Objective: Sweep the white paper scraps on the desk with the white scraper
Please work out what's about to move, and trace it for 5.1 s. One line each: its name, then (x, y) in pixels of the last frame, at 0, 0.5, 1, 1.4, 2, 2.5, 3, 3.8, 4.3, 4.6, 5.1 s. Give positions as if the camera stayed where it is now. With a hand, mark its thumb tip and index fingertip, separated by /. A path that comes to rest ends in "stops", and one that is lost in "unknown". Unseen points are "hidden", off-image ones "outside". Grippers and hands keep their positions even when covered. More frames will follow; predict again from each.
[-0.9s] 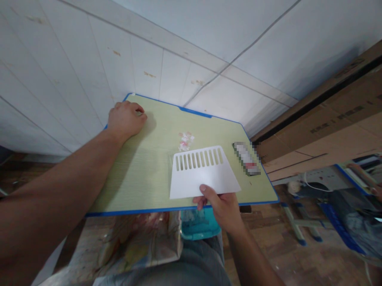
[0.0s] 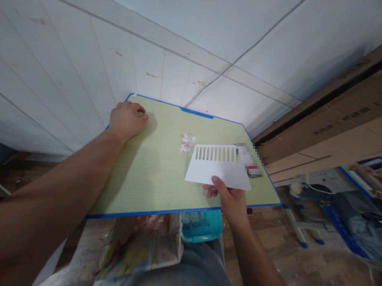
white slotted plastic scraper: (217, 167) (203, 176) (214, 170) (214, 130) (204, 136) (217, 134) (228, 154) (218, 151) (214, 156) (213, 164) (208, 170)
right hand: (211, 174)/(210, 188) (198, 187)/(198, 199) (213, 177)/(213, 188) (215, 133)/(214, 133) (203, 142)/(203, 147) (212, 141)/(211, 146) (222, 157)/(221, 167) (209, 157)/(208, 166) (207, 163)/(206, 170) (207, 172)/(208, 180) (202, 180)/(203, 192)

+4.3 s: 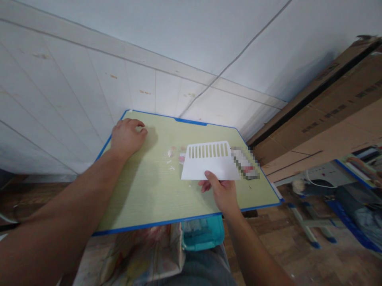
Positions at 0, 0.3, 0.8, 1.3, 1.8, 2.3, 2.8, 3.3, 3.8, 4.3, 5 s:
white slotted plastic scraper: (210, 163) (210, 171) (205, 177) (201, 181) (211, 170) (213, 153) (213, 158) (218, 158) (225, 167) (235, 176) (248, 175)
larger white paper scrap: hidden hidden hidden hidden hidden (183, 171) (182, 179) (188, 177) (205, 193) (214, 205) (214, 205)
right hand: (203, 171)/(204, 177) (204, 179)/(206, 187) (200, 187)/(202, 199) (195, 194)/(198, 205) (206, 178)/(207, 189) (206, 161)/(207, 170) (206, 167)/(208, 177) (212, 167)/(214, 177) (221, 173)/(224, 184) (232, 185)/(235, 195) (242, 181)/(242, 186)

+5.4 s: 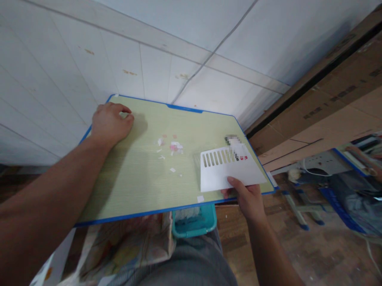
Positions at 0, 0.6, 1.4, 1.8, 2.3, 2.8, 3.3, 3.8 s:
white slotted plastic scraper: (229, 168) (223, 172) (203, 156) (201, 163) (205, 165) (206, 170) (219, 163) (207, 156)
smaller white paper scrap: (173, 170) (173, 170) (174, 180) (177, 195) (182, 201) (191, 206) hidden hidden
right hand: (224, 177)/(227, 189) (221, 180)/(226, 188) (197, 164)/(199, 173) (199, 171)/(203, 181) (202, 175)/(206, 182) (207, 177)/(210, 181) (216, 171)/(219, 182) (202, 164)/(204, 175)

